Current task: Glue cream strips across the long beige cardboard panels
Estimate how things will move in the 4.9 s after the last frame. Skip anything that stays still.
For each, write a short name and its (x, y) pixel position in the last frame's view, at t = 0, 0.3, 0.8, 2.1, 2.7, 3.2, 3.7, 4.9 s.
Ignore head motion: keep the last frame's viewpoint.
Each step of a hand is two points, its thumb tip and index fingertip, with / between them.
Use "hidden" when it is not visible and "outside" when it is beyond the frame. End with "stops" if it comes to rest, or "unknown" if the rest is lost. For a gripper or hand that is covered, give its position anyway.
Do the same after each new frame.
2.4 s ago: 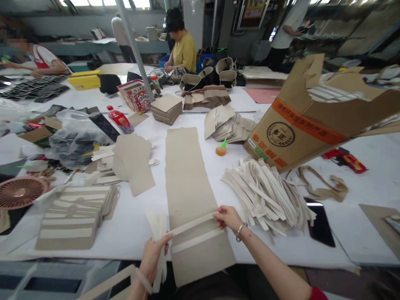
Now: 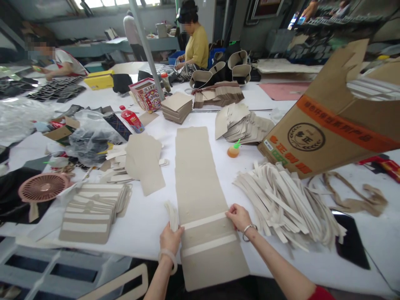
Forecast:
small bundle of cream strips: (173, 223) (172, 223) (173, 224) (177, 229) (184, 225) (165, 220) (169, 201) (170, 200)
cream strip: hidden hidden hidden hidden hidden (198, 214) (200, 202) (200, 201)
left hand: (182, 228)/(179, 226) (181, 230)/(179, 228) (181, 230)/(179, 229) (190, 235)/(189, 235) (197, 232)/(196, 237) (176, 222)/(174, 227) (180, 206)/(177, 206) (180, 205)/(177, 206)
right hand: (228, 214)/(231, 216) (228, 214)/(230, 216) (229, 214)/(230, 215) (184, 226)/(181, 216) (196, 223)/(194, 217) (217, 205)/(222, 206) (221, 196)/(224, 199) (220, 194)/(224, 198)

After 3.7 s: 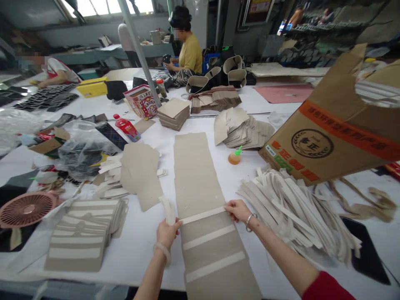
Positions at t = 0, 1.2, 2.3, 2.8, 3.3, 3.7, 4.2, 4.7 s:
small bundle of cream strips: (169, 217) (170, 215) (175, 214) (174, 213) (172, 226) (179, 223) (186, 217) (175, 219)
left hand: (181, 222)/(178, 222) (181, 220)/(178, 221) (181, 219)/(179, 219) (180, 221)/(179, 220) (182, 238)/(182, 238) (189, 238)/(190, 235) (195, 229)/(195, 229) (184, 230)/(180, 233)
right hand: (225, 208)/(228, 211) (224, 206)/(228, 210) (226, 207)/(223, 207) (220, 208)/(221, 204) (178, 228)/(176, 211) (185, 229)/(186, 215) (194, 222)/(195, 212) (208, 211)/(215, 212)

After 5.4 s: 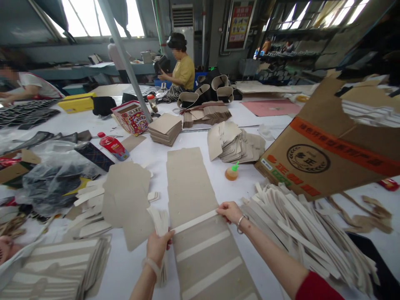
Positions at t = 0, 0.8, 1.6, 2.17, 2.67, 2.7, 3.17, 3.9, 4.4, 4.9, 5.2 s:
small bundle of cream strips: (161, 230) (162, 223) (164, 223) (164, 223) (163, 223) (164, 223) (165, 221) (173, 228) (160, 234) (160, 200) (159, 200)
cream strip: hidden hidden hidden hidden hidden hidden hidden hidden (187, 226) (190, 192) (188, 190)
left hand: (174, 231)/(171, 231) (174, 225)/(170, 227) (173, 226)/(170, 228) (173, 224)/(169, 227) (173, 225)/(169, 226) (173, 225)/(169, 226) (173, 226)/(169, 225) (184, 238)/(181, 233) (171, 241)/(170, 244) (170, 204)/(167, 205) (169, 204)/(167, 204)
right hand: (217, 211)/(220, 213) (218, 209)/(220, 211) (217, 208)/(219, 212) (218, 208)/(218, 211) (218, 208)/(219, 210) (218, 208)/(219, 210) (208, 209)/(213, 206) (183, 220)/(181, 209) (207, 210)/(211, 212) (209, 191)/(212, 192) (209, 191)/(211, 192)

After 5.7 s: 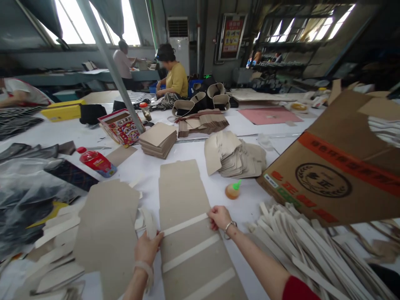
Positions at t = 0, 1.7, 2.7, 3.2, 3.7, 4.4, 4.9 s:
small bundle of cream strips: (149, 229) hidden (171, 234) (153, 229) (151, 205) stops
cream strip: hidden hidden hidden (183, 226) (183, 205) stops
right hand: (208, 214)/(210, 215) (199, 215)/(205, 210) (180, 232)/(180, 215) (202, 210)/(204, 211) (202, 197)/(205, 198) stops

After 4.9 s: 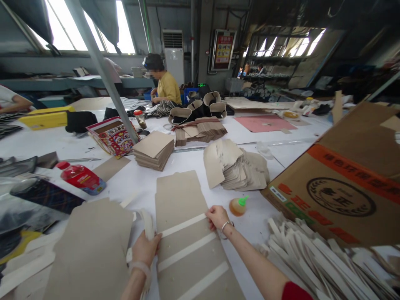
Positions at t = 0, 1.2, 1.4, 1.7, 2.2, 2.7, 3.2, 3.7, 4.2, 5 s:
small bundle of cream strips: (148, 229) (156, 224) (165, 224) (164, 226) (143, 213) (148, 206) (147, 206) (149, 206) (149, 207) (155, 204)
cream strip: hidden hidden hidden (173, 227) (180, 209) (180, 205) (180, 205) (180, 205) (180, 205) (175, 207)
left hand: (159, 233)/(156, 236) (159, 234)/(157, 232) (172, 236)/(169, 234) (175, 240)/(172, 237) (158, 215)/(153, 215) (157, 211)/(155, 210) stops
right hand: (206, 215)/(208, 215) (202, 216)/(203, 211) (181, 220)/(181, 208) (183, 217)/(186, 220) (201, 200)/(204, 201) (202, 197)/(204, 199) (202, 198)/(204, 200) (201, 197)/(204, 200) (201, 197)/(203, 200) (187, 200)/(196, 195)

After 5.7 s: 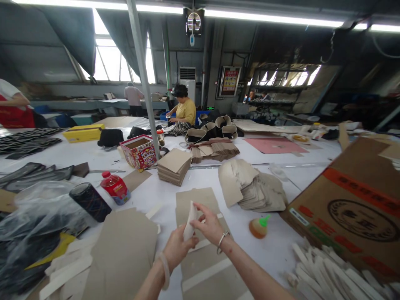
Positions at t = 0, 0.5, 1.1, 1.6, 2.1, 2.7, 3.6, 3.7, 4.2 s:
small bundle of cream strips: (189, 225) (194, 229) (181, 237) (173, 226) (170, 201) (177, 200) (172, 204) stops
cream strip: hidden hidden (236, 257) (198, 237) (205, 199) (198, 200) (196, 205) stops
left hand: (194, 241)/(195, 235) (200, 245)/(201, 239) (192, 234)/(190, 250) (187, 230)/(181, 241) (181, 203)/(177, 205) (185, 205)/(180, 210) (179, 209)/(176, 214) stops
right hand: (193, 222)/(194, 202) (201, 226)/(199, 210) (220, 209)/(221, 212) (212, 244)/(214, 243) (214, 202)/(217, 205) (213, 194)/(216, 196) (213, 199)/(216, 202) stops

